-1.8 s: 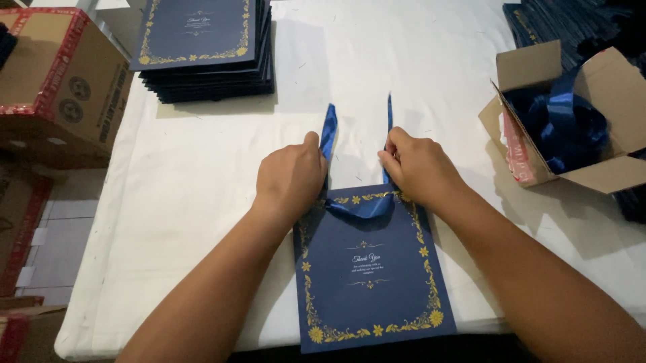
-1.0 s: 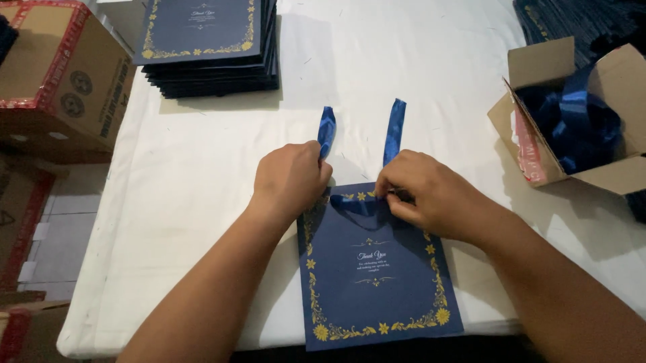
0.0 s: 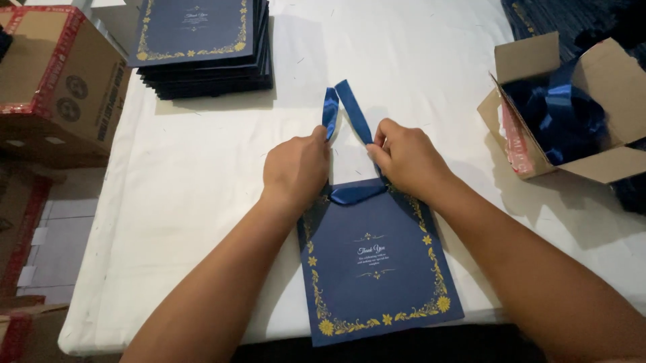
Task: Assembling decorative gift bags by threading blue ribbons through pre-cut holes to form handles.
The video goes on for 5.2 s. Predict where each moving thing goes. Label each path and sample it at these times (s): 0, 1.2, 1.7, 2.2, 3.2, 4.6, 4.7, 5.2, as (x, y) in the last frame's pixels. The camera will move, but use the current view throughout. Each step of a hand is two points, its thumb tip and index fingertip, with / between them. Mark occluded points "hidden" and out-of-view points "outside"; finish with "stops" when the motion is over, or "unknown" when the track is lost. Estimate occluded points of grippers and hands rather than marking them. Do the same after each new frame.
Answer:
left hand: (321, 145)/(319, 148) (338, 105)/(343, 104) (323, 95)/(345, 84) (317, 93)/(324, 91) (342, 91)/(349, 89) (348, 104)/(356, 92) (349, 110)/(355, 97) (354, 108)/(358, 102)
right hand: (373, 148)/(380, 149) (358, 105)/(364, 80) (344, 106)/(346, 106) (347, 105)/(350, 110) (357, 103)/(352, 106) (348, 106)/(346, 111) (350, 109)/(349, 114) (349, 114)/(348, 115)

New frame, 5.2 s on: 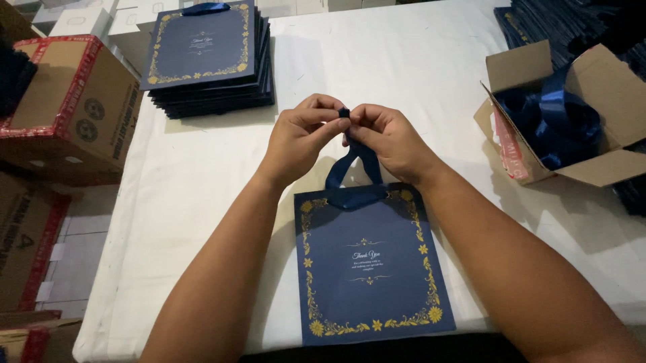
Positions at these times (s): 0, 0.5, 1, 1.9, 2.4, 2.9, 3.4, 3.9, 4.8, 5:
navy gift bag with gold floral border: (369, 261) (369, 261) (369, 261) (362, 255) (363, 250) (362, 221) (364, 209) (364, 205) (353, 216) (348, 222)
blue satin ribbon: (356, 198) (354, 198) (352, 197) (343, 193) (343, 187) (342, 157) (347, 127) (348, 129) (335, 148) (332, 151)
left hand: (349, 122)/(352, 117) (324, 100)/(338, 96) (332, 104)/(342, 100) (329, 100)/(336, 96) (315, 97)/(323, 93) (302, 91)/(309, 87) (330, 100)/(306, 75) (340, 130)/(330, 80) (333, 149)/(325, 109) (330, 149)/(323, 108)
right hand: (345, 128)/(344, 129) (340, 148)/(336, 140) (341, 146)/(339, 142) (328, 146)/(352, 146) (347, 148)/(346, 144) (350, 135)/(342, 135) (343, 122)/(354, 114) (348, 126)/(353, 135) (338, 147)/(340, 147) (332, 142)/(337, 145)

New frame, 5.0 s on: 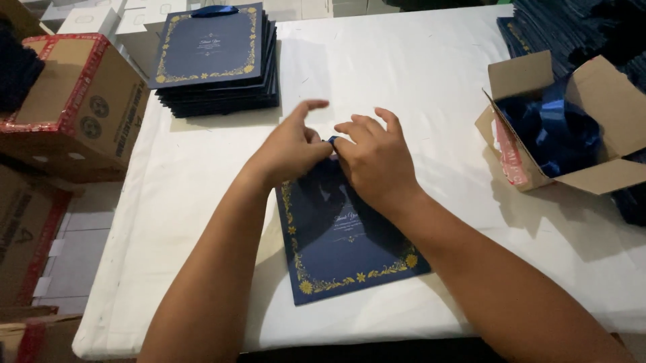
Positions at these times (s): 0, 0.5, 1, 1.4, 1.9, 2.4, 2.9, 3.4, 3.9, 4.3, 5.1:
navy gift bag with gold floral border: (348, 224) (353, 221) (354, 220) (354, 220) (354, 219) (359, 217) (360, 216) (359, 216) (360, 216) (365, 215) (374, 220)
blue satin ribbon: (333, 153) (332, 157) (337, 156) (337, 157) (341, 157) (344, 155) (346, 154) (343, 153) (345, 152) (347, 149) (354, 150)
left hand: (331, 151)/(325, 111) (343, 133)/(323, 77) (341, 139)/(341, 80) (338, 133)/(336, 79) (345, 135)/(353, 85) (344, 123)/(338, 97) (349, 133)/(351, 126) (338, 128)/(341, 131) (342, 122)/(345, 125) (336, 113)/(340, 119) (338, 111)/(343, 115)
right hand: (334, 144)/(338, 147) (344, 143)/(344, 146) (352, 139)/(344, 144) (351, 142)/(346, 147) (349, 139)/(349, 114) (355, 129)/(357, 128) (354, 132)/(359, 127) (349, 137)/(353, 135) (344, 142)/(346, 133) (352, 126)/(342, 122) (351, 125)/(348, 132)

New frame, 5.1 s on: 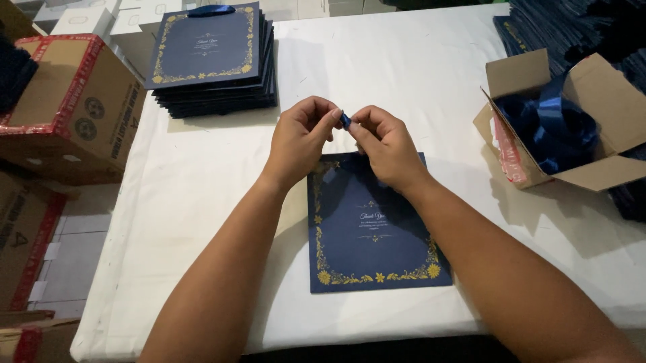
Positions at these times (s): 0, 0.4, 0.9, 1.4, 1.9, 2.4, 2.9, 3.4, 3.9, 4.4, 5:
navy gift bag with gold floral border: (374, 220) (374, 221) (376, 222) (377, 223) (380, 225) (377, 227) (377, 228) (377, 228) (392, 220) outside (465, 339)
blue satin ribbon: (353, 149) (352, 153) (347, 136) (345, 130) (356, 133) (365, 147) (363, 153) (362, 156) (390, 97) outside (450, 347)
left hand: (337, 110)/(343, 115) (334, 109)/(347, 119) (337, 120)/(342, 121) (331, 115)/(339, 116) (361, 144)/(370, 131) (362, 141)/(365, 142) (364, 136)/(368, 134) (361, 138)/(365, 136) (354, 142)/(344, 156) outside outside
right hand: (351, 125)/(347, 132) (350, 129)/(348, 138) (348, 137)/(347, 141) (347, 131)/(343, 136) (349, 125)/(358, 122) (357, 116)/(365, 120) (359, 128)/(365, 125) (367, 128)/(369, 125) (418, 54)/(432, 41) outside/(451, 338) outside/(475, 328)

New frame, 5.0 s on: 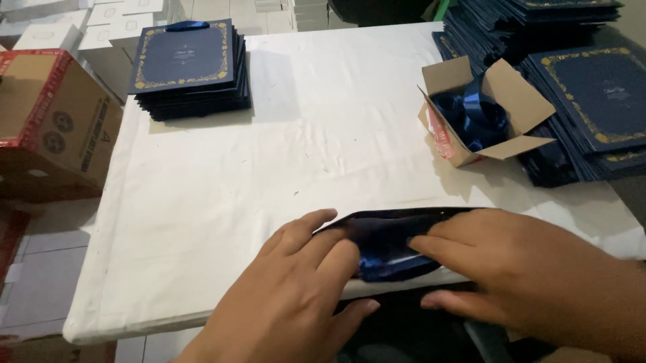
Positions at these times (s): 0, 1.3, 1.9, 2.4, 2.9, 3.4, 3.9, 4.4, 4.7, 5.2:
navy gift bag with gold floral border: (399, 247) (368, 155) (336, 197) (337, 191) stops
blue satin ribbon: hidden hidden hidden (481, 95) (565, 11) (312, 156) (375, 162) (424, 166) (416, 158) (421, 158)
left hand: (371, 309)/(345, 276) (263, 106)/(256, 102) (358, 191)/(356, 145) (352, 179)/(352, 146) (350, 193)/(351, 157) (270, 110)/(297, 116) (284, 115)/(306, 122) (340, 164)/(340, 155) (336, 152)/(330, 147) (329, 139)/(328, 146)
right hand: (435, 310)/(410, 247) (426, 219)/(412, 171) (454, 117)/(461, 112) (488, 111)/(499, 108) outside (297, 166)/(290, 136) (490, 193)/(494, 197) (368, 197)/(373, 153) (315, 154)/(317, 126) (336, 152)/(338, 154)

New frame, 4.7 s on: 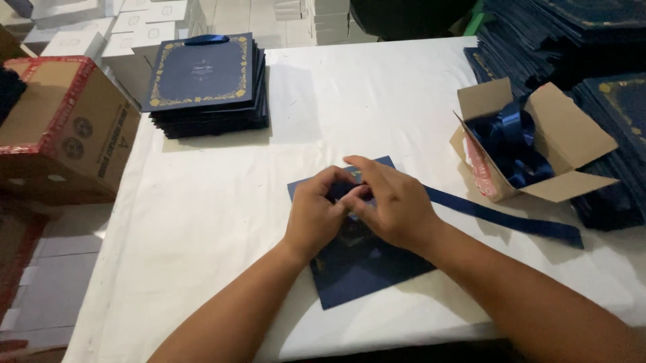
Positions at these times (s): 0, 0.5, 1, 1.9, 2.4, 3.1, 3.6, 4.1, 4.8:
blue satin ribbon: (459, 205) (465, 204) (470, 197) (468, 196) stops
left hand: (365, 189)/(358, 183) (358, 175)/(355, 182) (359, 181)/(361, 173) (360, 177)/(359, 172) (360, 187)/(363, 181) (359, 189)/(364, 182) (354, 193)/(359, 187) (360, 199)/(366, 193) (359, 190)/(361, 189)
right hand: (343, 194)/(346, 160) (365, 189)/(367, 191) (371, 179)/(373, 196) (374, 184)/(369, 189) (372, 185)/(370, 185) (369, 189)/(365, 187) (368, 189)/(359, 190) (364, 191)/(360, 196) (370, 191)/(370, 194)

